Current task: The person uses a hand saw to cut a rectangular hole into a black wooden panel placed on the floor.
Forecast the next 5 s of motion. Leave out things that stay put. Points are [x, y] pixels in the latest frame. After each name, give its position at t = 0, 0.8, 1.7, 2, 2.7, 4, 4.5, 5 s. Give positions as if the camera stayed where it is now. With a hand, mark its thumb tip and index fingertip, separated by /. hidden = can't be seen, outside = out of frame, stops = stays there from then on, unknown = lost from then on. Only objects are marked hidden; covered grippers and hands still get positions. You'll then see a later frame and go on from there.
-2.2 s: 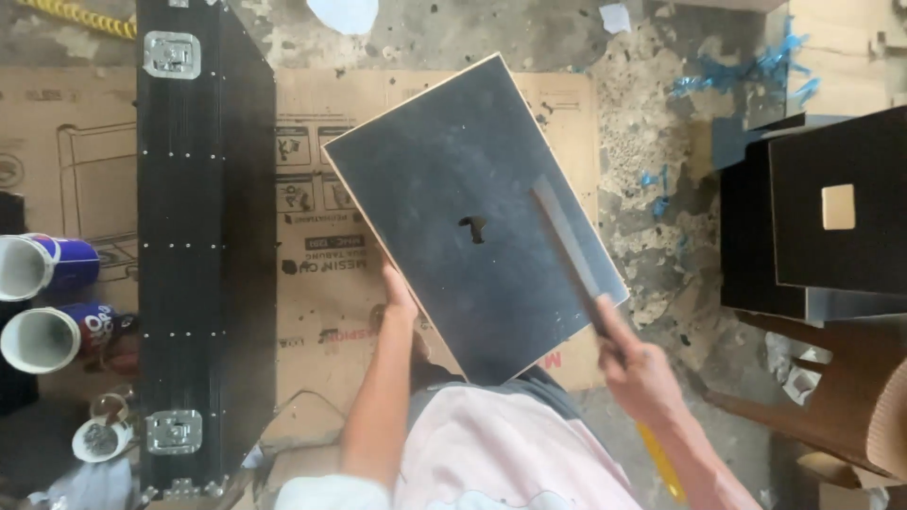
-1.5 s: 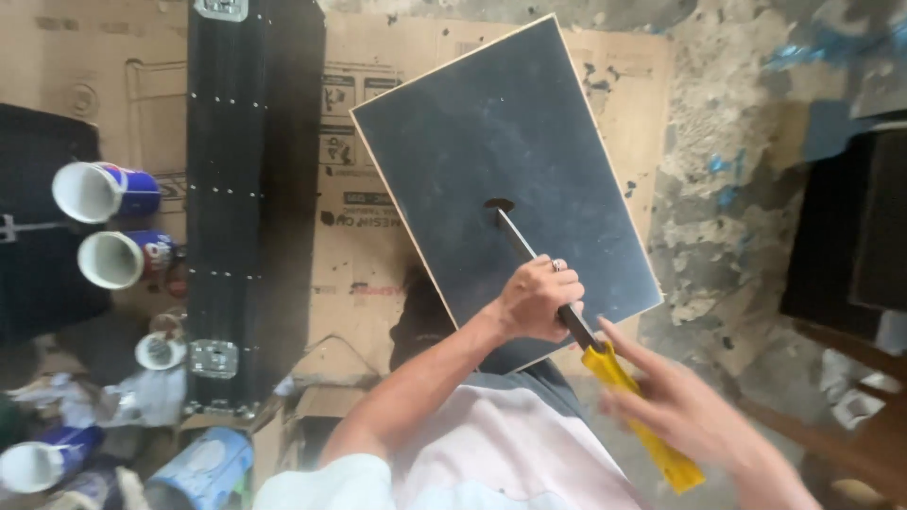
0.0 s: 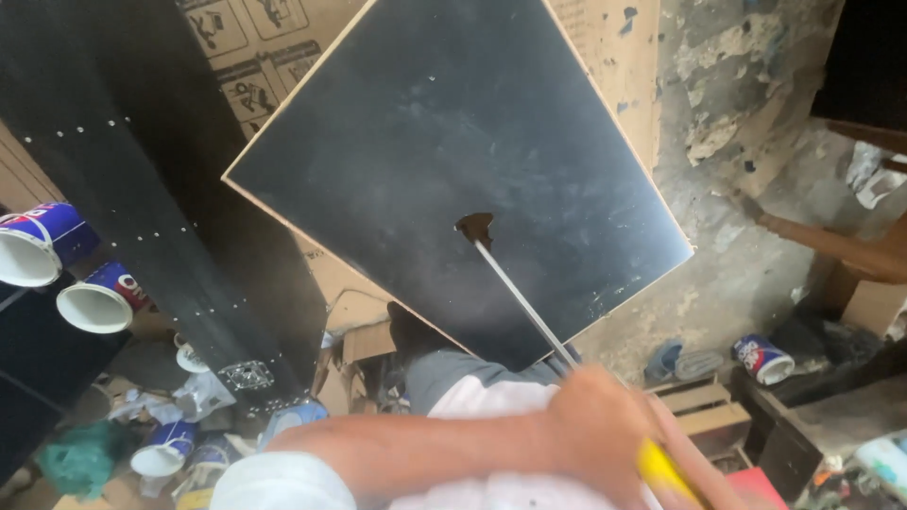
yellow-handled saw-like file: [588, 385] [524, 281] [602, 418] [589, 317] [648, 340] [669, 381] [627, 322] [687, 368]
left hand: [639, 490]/[613, 434] [540, 296]/[546, 280] outside/[639, 480] [624, 329]/[597, 344] [726, 414]/[678, 376] [752, 489]/[741, 398] [690, 375]/[673, 323] [791, 407]/[757, 379]
right hand: [639, 446]/[635, 369] [524, 322]/[535, 268] outside/[672, 451] [613, 378]/[615, 315] [710, 412]/[703, 330] [745, 471]/[755, 411] [703, 379]/[684, 329] [789, 413]/[786, 385]

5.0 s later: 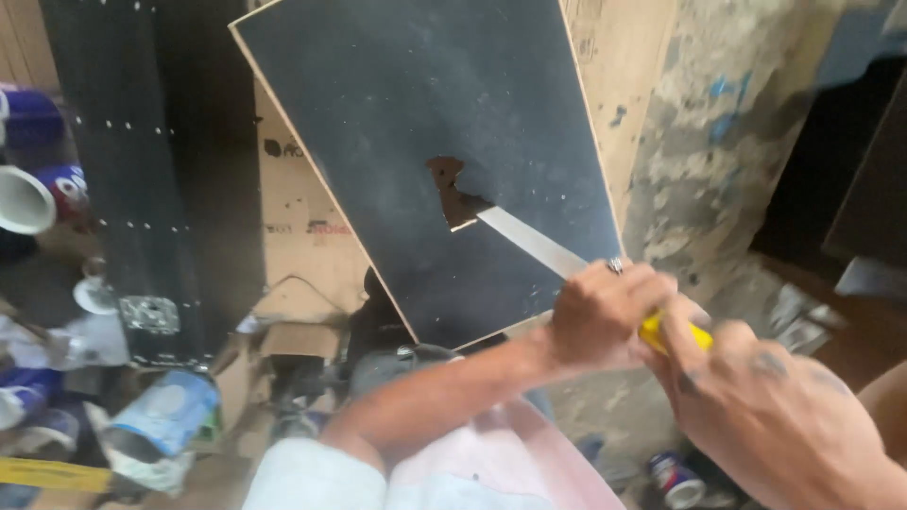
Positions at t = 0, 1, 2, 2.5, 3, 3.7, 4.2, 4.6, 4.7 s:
yellow-handled saw-like file: [609, 295] [552, 185] [496, 151] [512, 100] [539, 189] [483, 116] [478, 150] [462, 210] [470, 221]
left hand: [695, 328]/[669, 308] [621, 203]/[607, 187] [582, 114]/[573, 95] [583, 91]/[567, 69] [606, 206]/[591, 195] [537, 117]/[556, 88] [533, 168]/[512, 174] [492, 239]/[485, 233] [500, 253]/[487, 238]
right hand: [692, 348]/[693, 316] [607, 231]/[627, 175] [614, 179]/[604, 156] [608, 81]/[600, 75] [641, 231]/[645, 229] [573, 122]/[571, 127] [485, 190]/[494, 146] [466, 276]/[453, 306] [513, 282]/[483, 313]

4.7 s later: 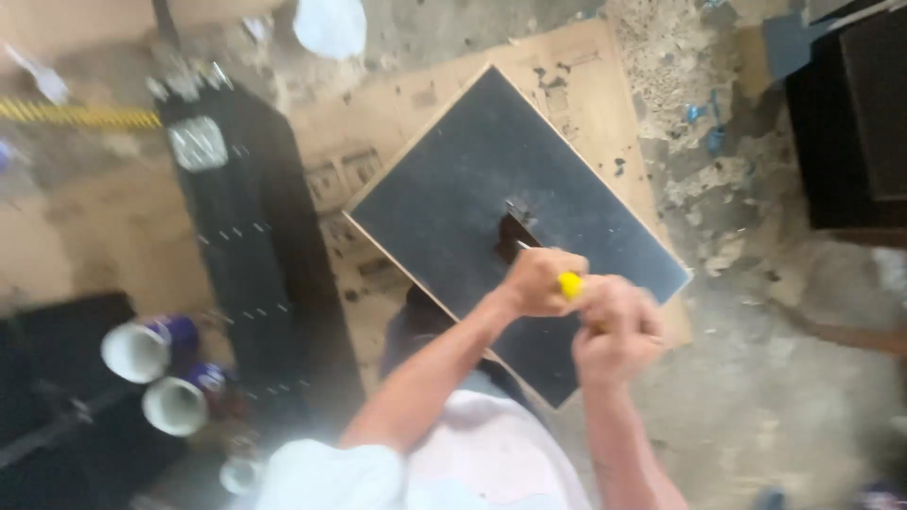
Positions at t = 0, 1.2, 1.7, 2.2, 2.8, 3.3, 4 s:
yellow-handled saw-like file: [556, 273] [544, 188] [520, 200] [545, 227] [520, 208] [538, 251] [498, 251]
left hand: [583, 292]/[569, 285] [545, 262]/[545, 250] [519, 263]/[525, 251] [558, 268]/[544, 256] [511, 278]/[502, 272] [554, 290]/[552, 273] [541, 272]/[511, 269]
right hand: [606, 294]/[596, 321] [528, 159]/[542, 208] [552, 182]/[547, 217] [527, 293]/[526, 295] [510, 207]/[529, 242] [546, 327]/[557, 329] [542, 315]/[551, 366]

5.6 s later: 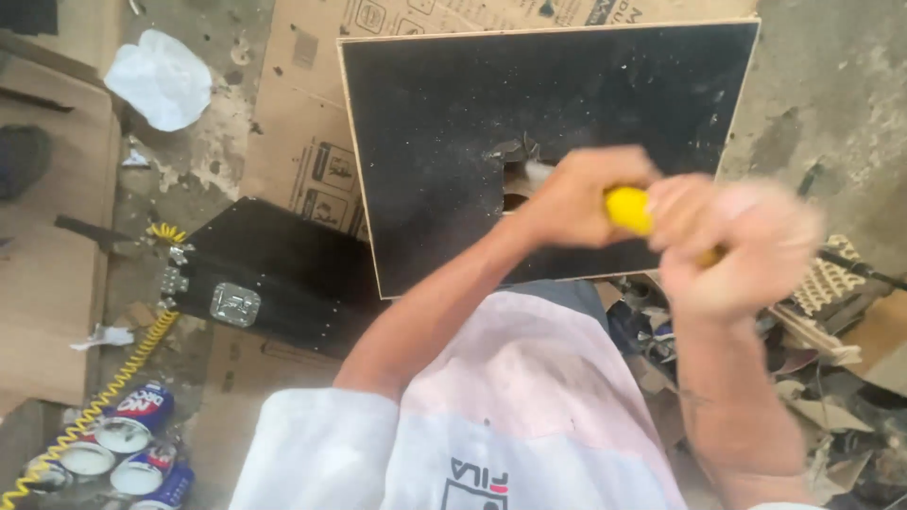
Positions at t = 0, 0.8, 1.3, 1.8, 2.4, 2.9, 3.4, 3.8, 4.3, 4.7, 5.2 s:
yellow-handled saw-like file: [595, 197] [593, 323] [589, 226] [612, 231] [656, 253] [640, 327] [659, 331] [692, 348] [650, 387] [601, 372] [544, 358]
left hand: [646, 232]/[638, 206] [614, 380]/[610, 359] [613, 278]/[602, 261] [620, 306]/[627, 288] [661, 302]/[667, 280] [663, 372]/[663, 366] [588, 357]/[563, 336] [589, 333]/[563, 347] [704, 439]/[685, 396] [666, 417]/[614, 384] [620, 407]/[558, 379]
right hand: [721, 209]/[694, 257] [632, 446]/[662, 470] [602, 294]/[625, 327] [640, 344]/[635, 329] [708, 338]/[710, 367] [682, 409]/[702, 352] [679, 401]/[677, 355] [704, 410]/[701, 370] [649, 425]/[645, 381] [608, 425]/[612, 374] [540, 424]/[545, 413]

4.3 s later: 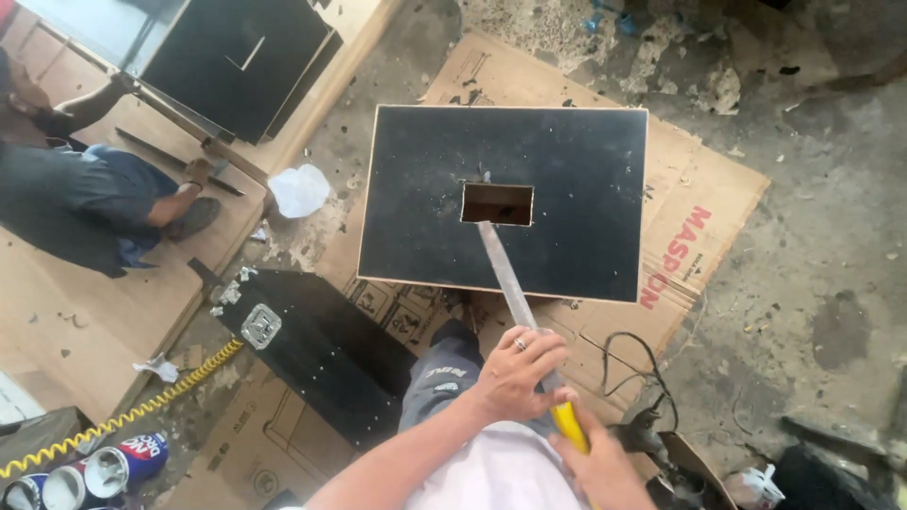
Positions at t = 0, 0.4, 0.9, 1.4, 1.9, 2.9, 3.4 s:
yellow-handled saw-like file: [544, 366] [494, 335] [439, 300] [452, 277] [488, 256] [592, 222] [652, 198]
left hand: [574, 395]/[567, 360] [534, 361]/[501, 342] [468, 300]/[437, 302] [491, 284]/[453, 301] [528, 266]/[500, 278] [628, 222]/[617, 217] [680, 172]/[672, 175]
right hand: [554, 436]/[564, 398] [494, 396]/[518, 363] [417, 356]/[436, 373] [433, 323]/[446, 327] [478, 292]/[483, 302] [668, 256]/[635, 242] [779, 213]/[733, 218]

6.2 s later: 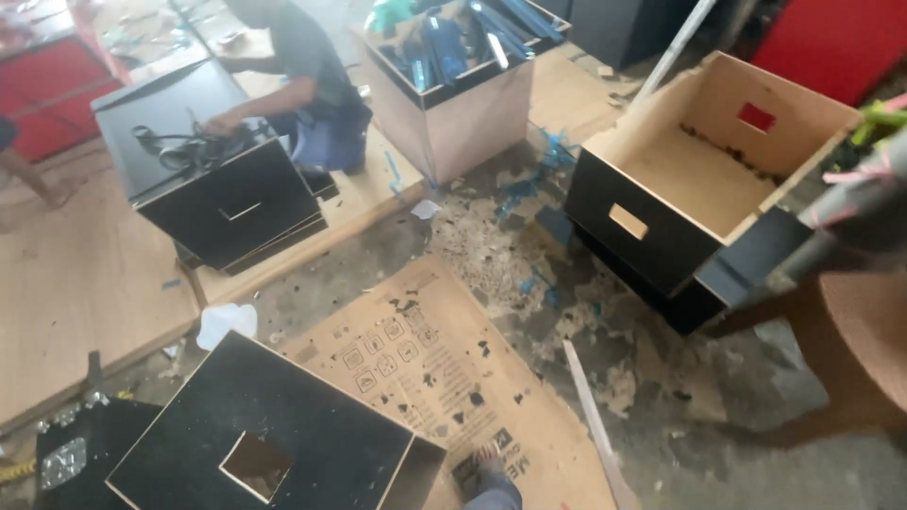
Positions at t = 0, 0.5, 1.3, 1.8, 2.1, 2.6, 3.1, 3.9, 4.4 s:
yellow-handled saw-like file: hidden hidden [363, 246] [346, 311] [341, 347] [325, 366] [322, 348] [279, 368] [227, 357]

